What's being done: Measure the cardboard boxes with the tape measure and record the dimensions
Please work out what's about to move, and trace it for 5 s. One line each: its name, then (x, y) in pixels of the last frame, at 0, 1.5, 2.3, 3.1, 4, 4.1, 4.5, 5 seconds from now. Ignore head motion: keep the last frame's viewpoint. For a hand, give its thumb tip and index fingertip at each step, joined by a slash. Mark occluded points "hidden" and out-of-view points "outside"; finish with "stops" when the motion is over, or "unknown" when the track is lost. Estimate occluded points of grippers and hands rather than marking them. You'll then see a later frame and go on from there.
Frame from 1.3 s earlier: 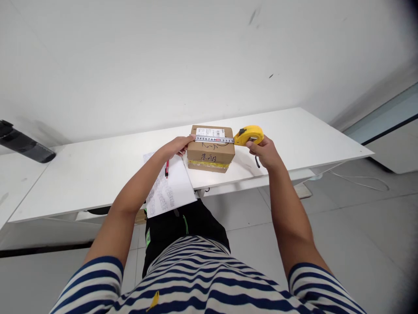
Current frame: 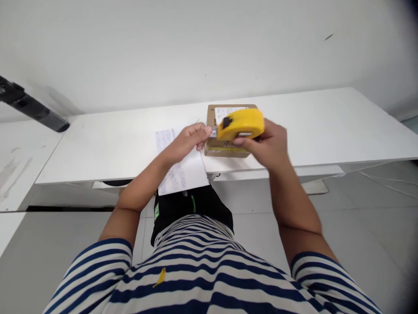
yellow tape measure: (242, 124) (164, 123) (165, 123) (165, 123) (166, 123) (165, 123) (165, 123) (143, 118)
red and black pen: hidden (195, 150) (193, 150) (193, 149) (192, 149) (192, 148) (193, 148) (176, 144)
left hand: (211, 127)/(200, 141) (159, 117)/(163, 115) (160, 117)/(165, 117) (161, 118)/(164, 116) (161, 118)/(165, 116) (161, 117)/(164, 117) (161, 117)/(164, 117) (144, 110)/(138, 108)
right hand: (230, 141)/(235, 129) (182, 146)/(186, 147) (178, 152)/(187, 160) (180, 151)/(189, 160) (179, 150)/(189, 159) (179, 150)/(189, 159) (180, 151)/(190, 160) (187, 139)/(182, 124)

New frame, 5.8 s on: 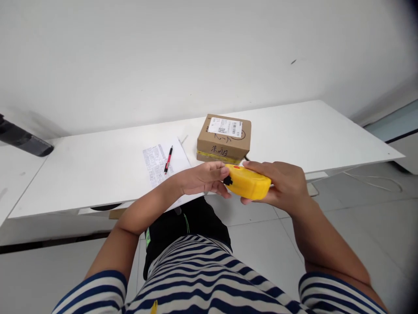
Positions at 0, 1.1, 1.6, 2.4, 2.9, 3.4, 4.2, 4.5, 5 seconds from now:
yellow tape measure: (248, 182) (272, 132) (224, 159) (226, 148) (227, 148) (252, 156) (257, 140) (260, 132) (233, 184)
cardboard box with yellow tape: (224, 140) (224, 140) (224, 140) (224, 140) (224, 140) (224, 140) (215, 146) (220, 144) (220, 144)
left hand: (228, 165)/(233, 175) (208, 125)/(197, 129) (235, 98)/(227, 103) (233, 117)/(223, 119) (233, 116)/(223, 118) (270, 118)/(250, 132) (201, 171)/(192, 140) (192, 144)/(190, 136) (237, 164)/(212, 170)
right hand: (238, 195)/(241, 167) (272, 137)/(274, 137) (214, 169)/(232, 152) (217, 155)/(230, 145) (217, 155)/(232, 144) (235, 162)/(253, 152) unknown

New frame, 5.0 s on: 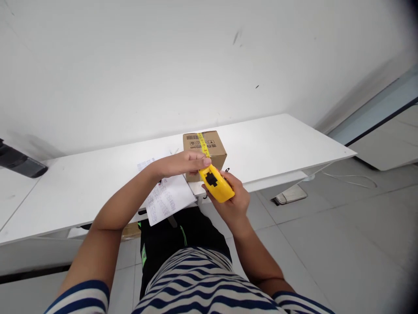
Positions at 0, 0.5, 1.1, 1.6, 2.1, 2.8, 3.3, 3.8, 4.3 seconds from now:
yellow tape measure: (217, 183) (203, 170) (209, 159) (209, 159) (209, 159) (211, 160) (166, 194) (140, 158) (154, 157)
red and black pen: (166, 164) (166, 164) (166, 164) (166, 164) (166, 164) (166, 164) (166, 164) (167, 175) (185, 175)
left hand: (215, 164)/(199, 173) (203, 119)/(197, 127) (204, 130)/(196, 135) (203, 127)/(196, 137) (203, 129)/(196, 138) (206, 121)/(202, 128) (154, 179)/(167, 177) (133, 149)/(140, 154) (154, 151)/(152, 156)
right hand: (209, 185)/(222, 172) (199, 183)/(211, 171) (203, 165)/(211, 169) (203, 166)/(211, 169) (203, 167)/(211, 169) (205, 169)/(211, 166) (177, 197)/(171, 181) (174, 165)/(165, 163) (169, 177)/(173, 184)

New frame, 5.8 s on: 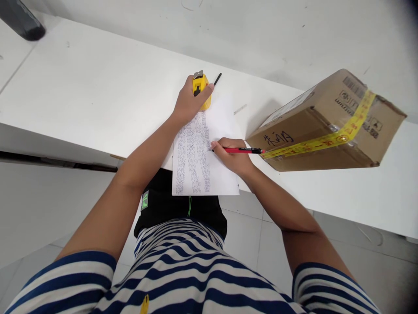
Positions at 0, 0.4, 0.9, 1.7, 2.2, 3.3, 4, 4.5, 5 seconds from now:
yellow tape measure: (201, 90) (202, 89) (201, 89) (201, 88) (198, 79) (417, 201) outside (351, 184) (309, 138)
left hand: (212, 84)/(200, 89) (212, 83)/(199, 90) (212, 83)/(199, 90) (212, 82)/(200, 88) (210, 79)/(200, 68) outside/(334, 147) (349, 68)/(304, 89) outside (410, 59)/(362, 76)
right hand: (210, 142)/(221, 156) (210, 142)/(225, 157) (212, 141)/(223, 157) (213, 140)/(219, 155) (226, 139)/(227, 117) (406, 225)/(414, 181) outside (401, 216)/outside (364, 139)/(414, 123)

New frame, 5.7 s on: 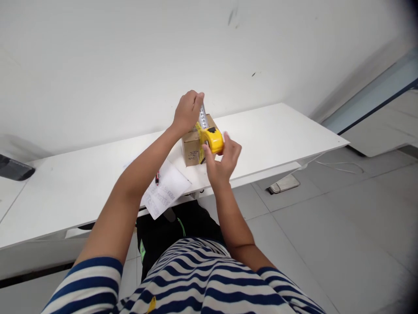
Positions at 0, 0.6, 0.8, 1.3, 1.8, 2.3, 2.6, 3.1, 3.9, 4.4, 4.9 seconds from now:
yellow tape measure: (212, 140) (237, 152) (233, 147) (200, 155) (225, 125) (219, 128) (222, 126) (165, 193) (159, 179) (146, 156) (153, 155)
cardboard box with yellow tape: (197, 142) (188, 140) (191, 148) (185, 149) stops
red and black pen: (157, 178) (157, 178) (157, 178) (157, 178) (157, 178) (157, 178) (157, 178) (157, 178) (164, 175) (167, 174) (180, 174)
left hand: (203, 94)/(202, 107) (180, 144)/(178, 129) (167, 160)/(169, 149) (187, 156)/(190, 168) (161, 142)/(159, 153) (175, 141)/(168, 153) (157, 143)/(153, 156) (154, 193)/(158, 202) (147, 177)/(149, 175) (141, 153)/(144, 155) (151, 152)/(148, 152)
right hand: (204, 146)/(219, 129) (228, 158)/(243, 147) (232, 151)/(239, 142) (205, 166)/(201, 143) (216, 133)/(229, 110) (212, 134)/(217, 121) (212, 135)/(224, 116) (154, 197)/(163, 177) (148, 174)/(157, 173) (174, 165)/(168, 163) (170, 168)/(175, 168)

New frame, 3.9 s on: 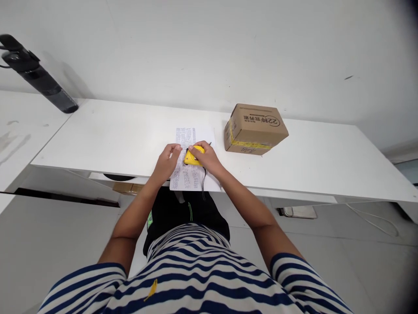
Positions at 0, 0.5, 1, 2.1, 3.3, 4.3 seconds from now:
yellow tape measure: (194, 155) (185, 127) (189, 128) stops
red and black pen: (204, 151) (198, 154) (218, 158) (206, 156) stops
left hand: (184, 148)/(183, 147) (183, 121)/(183, 126) (190, 125)/(185, 124) (193, 126)/(189, 125) stops
right hand: (187, 146)/(192, 149) (208, 147)/(201, 142) (209, 148)/(211, 150) (194, 155)/(204, 163) stops

